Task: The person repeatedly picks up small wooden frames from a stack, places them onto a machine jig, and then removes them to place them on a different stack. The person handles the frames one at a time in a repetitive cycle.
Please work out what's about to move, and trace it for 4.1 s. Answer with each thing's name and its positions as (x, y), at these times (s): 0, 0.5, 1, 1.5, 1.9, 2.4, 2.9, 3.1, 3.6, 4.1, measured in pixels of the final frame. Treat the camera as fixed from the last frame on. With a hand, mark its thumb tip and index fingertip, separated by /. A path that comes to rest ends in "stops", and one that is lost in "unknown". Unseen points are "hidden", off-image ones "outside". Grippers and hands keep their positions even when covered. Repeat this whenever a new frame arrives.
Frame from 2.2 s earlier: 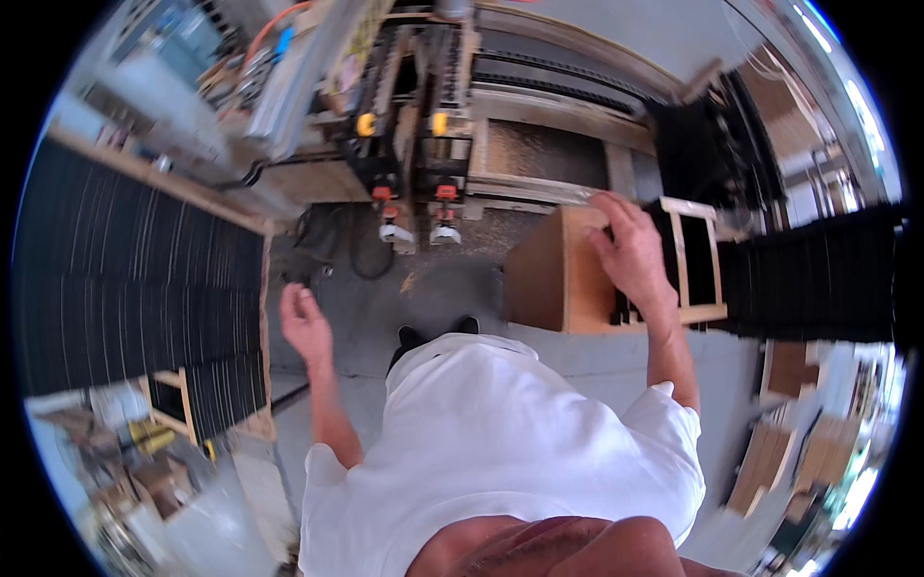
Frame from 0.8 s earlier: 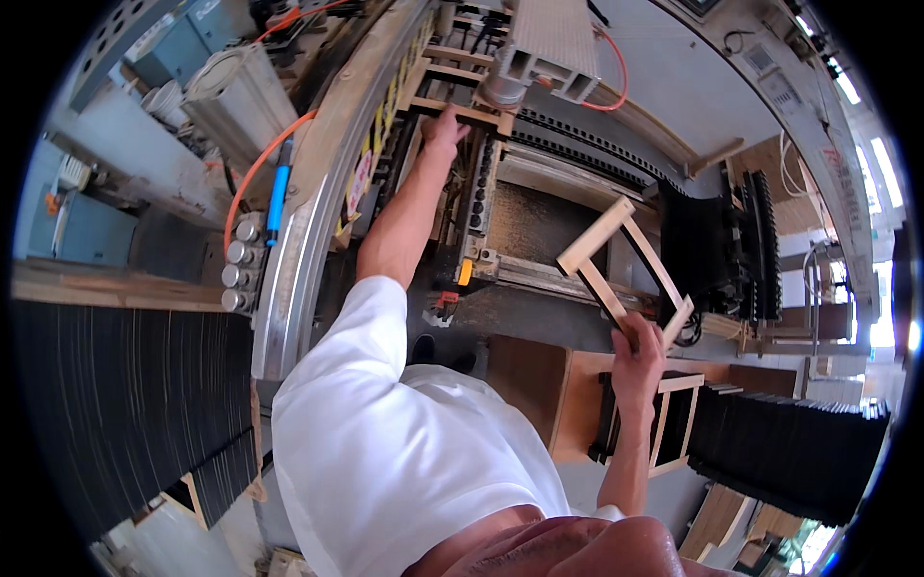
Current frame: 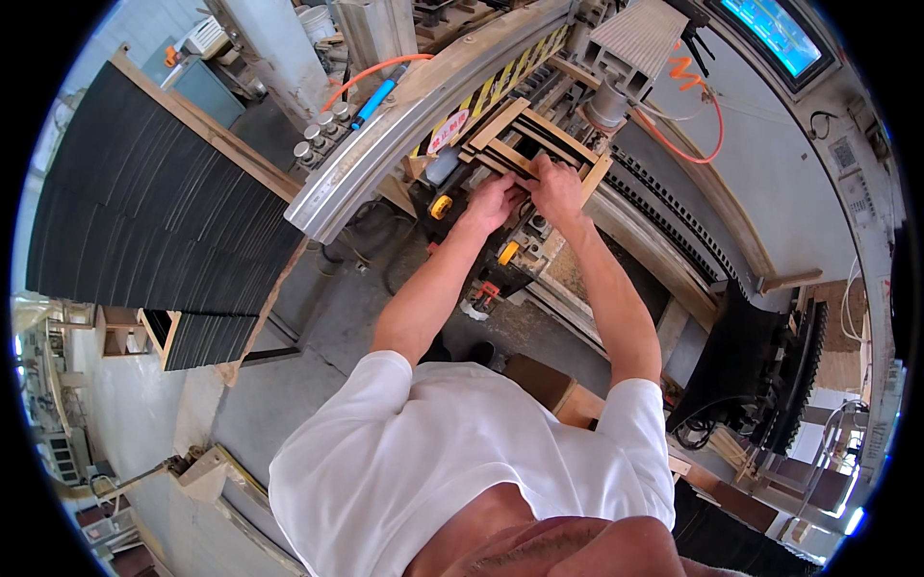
small wooden frame: (520, 151) (437, 269) (369, 289) (389, 281) (401, 284) (391, 289) (355, 304) (293, 319) (155, 357) (167, 300)
small wooden frame: (546, 151) (546, 132) (572, 100) (572, 93) (574, 92) (574, 91) (571, 91) (580, 88) (578, 98) (578, 98)
left hand: (510, 176)/(517, 172) (410, 284)/(421, 272) (355, 304)/(362, 297) (371, 298)/(377, 294) (386, 298)/(391, 295) (381, 304)/(384, 299) (351, 317)/(353, 311) (289, 341)/(290, 332) (145, 377)/(150, 365) (155, 310)/(160, 311)
right hand: (536, 182)/(539, 170) (542, 155)/(542, 143) (558, 118)/(557, 111) (567, 105)/(564, 101) (564, 104)/(562, 101) (563, 104)/(560, 101) (565, 98)/(564, 92) (571, 97)/(572, 89) (490, 140)/(493, 131) (381, 318)/(383, 309)

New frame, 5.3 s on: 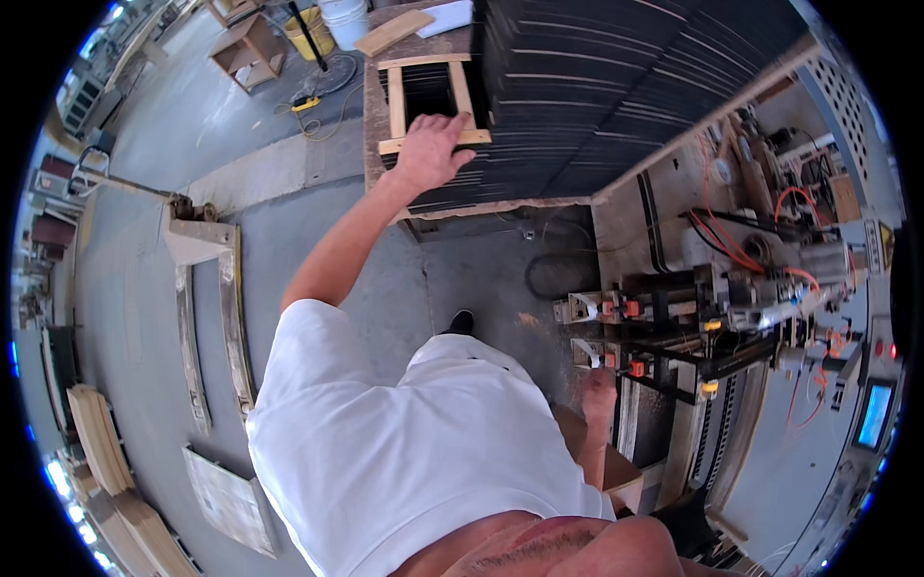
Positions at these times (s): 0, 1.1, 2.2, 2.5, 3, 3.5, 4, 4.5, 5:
small wooden frame: (429, 104) (442, 122) stops
small wooden frame: (781, 323) (781, 323) (750, 346) (757, 345) (706, 359) (654, 337) (642, 325) (642, 327) (629, 329)
small wooden frame: hidden (617, 575) (771, 395) (772, 363) (770, 348) (780, 340) (790, 325) stops
left hand: (473, 152)/(468, 118) (725, 363)/(723, 357) (736, 346)/(734, 344) (737, 348)/(741, 347) (690, 360)/(693, 353) (632, 337)/(635, 331) (623, 324)/(622, 322) (627, 329)/(627, 326) (617, 333)/(616, 329)
right hand: (589, 381)/(594, 374) (605, 572)/(611, 575) (743, 413)/(750, 409) (742, 368)/(750, 366) (748, 346)/(753, 342) (763, 334)/(767, 329) (775, 323)/(775, 319) stops

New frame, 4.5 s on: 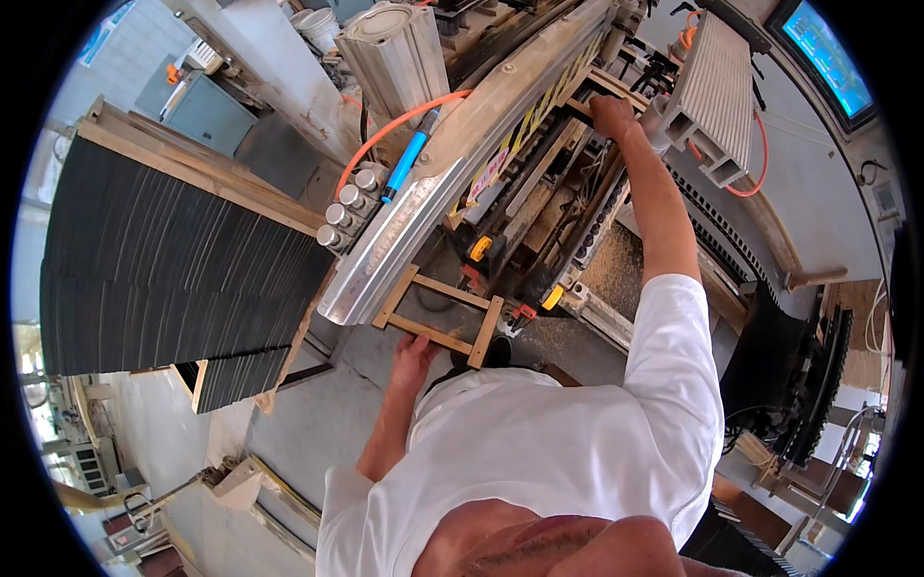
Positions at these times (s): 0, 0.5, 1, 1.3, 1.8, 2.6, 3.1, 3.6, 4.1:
small wooden frame: (439, 314) (442, 322) (430, 330) (413, 341) (249, 430) (190, 346) (181, 380) stops
small wooden frame: (606, 101) (607, 102) (605, 99) (600, 98) (595, 109) hidden hidden (617, 120) (617, 120)
left hand: (424, 334)/(430, 326) (431, 338)/(434, 331) (425, 347)/(428, 339) (412, 356)/(413, 348) (243, 450)/(241, 436) (176, 357)/(176, 357) (333, 388)/(339, 381) (461, 359)/(467, 351) (544, 230)/(545, 226)
right hand: (602, 117)/(599, 114) (597, 117)/(595, 113) (600, 122)/(592, 107) (598, 114)/(592, 103) (590, 97)/(594, 90) (464, 350)/(468, 334) (517, 398)/(528, 385) (642, 517)/(652, 516) (656, 528)/(664, 528)

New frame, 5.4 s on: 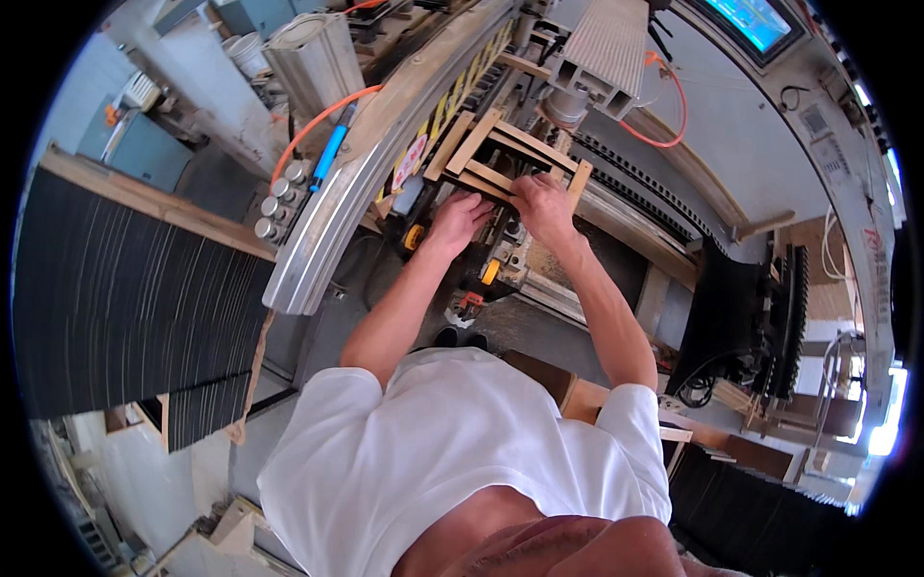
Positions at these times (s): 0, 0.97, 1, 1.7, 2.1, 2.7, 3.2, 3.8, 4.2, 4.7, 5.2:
small wooden frame: (488, 162) (409, 318) (404, 321) (371, 323) (383, 319) (383, 336) (358, 337) (195, 473) (152, 422) stops
small wooden frame: (520, 166) (510, 119) (510, 118) (514, 84) (518, 83) (513, 82) (518, 83) (506, 98) hidden hidden hidden
left hand: (475, 193)/(479, 190) (388, 342)/(397, 329) (384, 343)/(392, 332) (352, 339)/(358, 332) (371, 334)/(376, 329) (375, 345)/(379, 340) (353, 356)/(356, 349) (193, 495)/(190, 481) (142, 434)/(149, 427) (161, 417)/(142, 409) (168, 413)/(152, 407)
right hand: (518, 200)/(521, 193) (503, 141)/(499, 127) (504, 138)/(500, 124) (515, 98)/(513, 99) (514, 98)/(512, 95) (513, 98)/(508, 92) (513, 96)/(510, 90) (495, 85)/(502, 79) (397, 292)/(396, 287) (420, 359)/(423, 351) (454, 371)/(457, 363)

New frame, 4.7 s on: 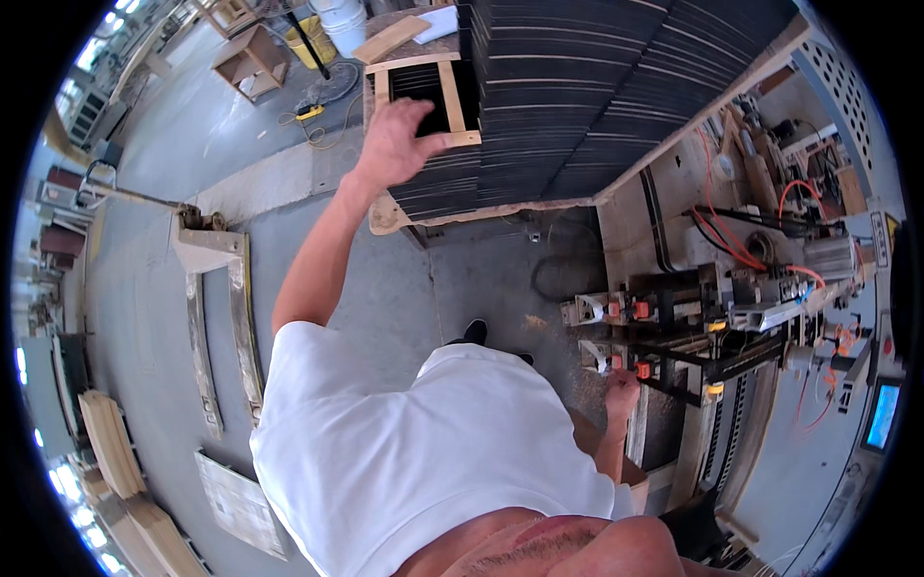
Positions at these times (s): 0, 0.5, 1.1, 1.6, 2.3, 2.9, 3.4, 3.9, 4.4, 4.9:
small wooden frame: hidden hidden (799, 336) (799, 336) (778, 327) (766, 337) (734, 368) (698, 360) (645, 331) (648, 332)
small wooden frame: hidden (626, 570) (629, 576) outside (757, 463) (777, 353) (779, 343) (783, 338) (795, 321) (797, 316)
left hand: (436, 132)/(420, 96) (463, 146)/(456, 118) (672, 360)/(678, 349) (759, 335)/(753, 336) (766, 321)/(759, 321) (746, 326)/(746, 331) (707, 342)/(706, 342) (659, 345)/(659, 344) (609, 316)/(608, 315) (617, 317)/(615, 320)
right hand: (614, 371)/(618, 368) (628, 404)/(633, 401) (626, 559)/(630, 566) (619, 573)/(623, 575) (728, 474)/(737, 472) (750, 354)/(758, 353) (757, 342)/(763, 337) (765, 333)/(770, 326) (780, 319)/(781, 313) (779, 319)/(783, 313)

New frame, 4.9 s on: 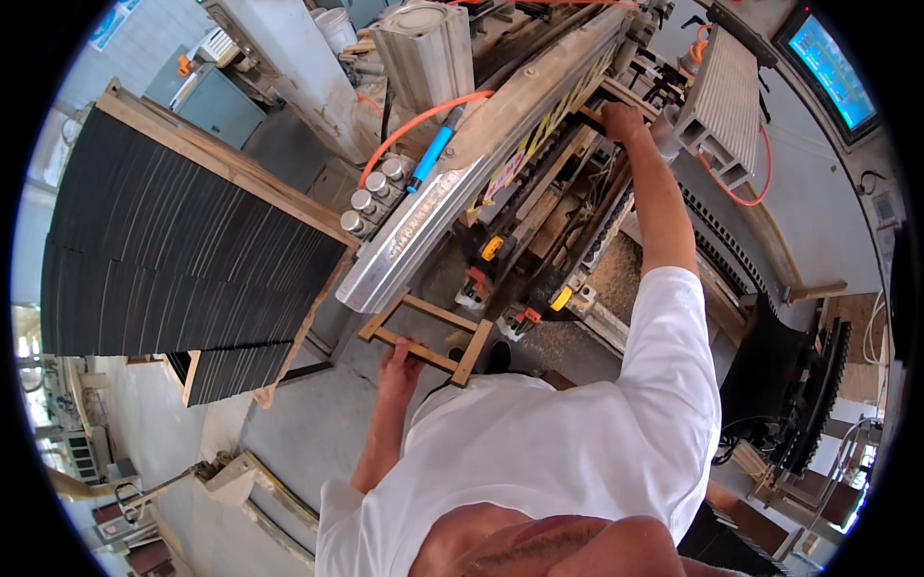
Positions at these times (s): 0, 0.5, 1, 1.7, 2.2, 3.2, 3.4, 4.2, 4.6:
small wooden frame: (424, 333) (434, 336) (436, 332) (434, 345) (374, 347) (192, 331) (174, 355) stops
left hand: (401, 342)/(410, 339) (408, 341)/(418, 340) (415, 338)/(423, 338) (420, 344)/(426, 344) (362, 362)/(365, 354) (167, 339)/(167, 343) (186, 364)/(168, 356) (165, 394)/(179, 370) (143, 356)/(158, 338)
right hand: (612, 131)/(610, 121) (611, 134)/(608, 123) (608, 124)/(604, 121) (605, 119)/(601, 111) (610, 122)/(609, 111) (449, 347)/(450, 339) (450, 352)/(450, 346) (469, 380)/(471, 372) (474, 383)/(474, 378)

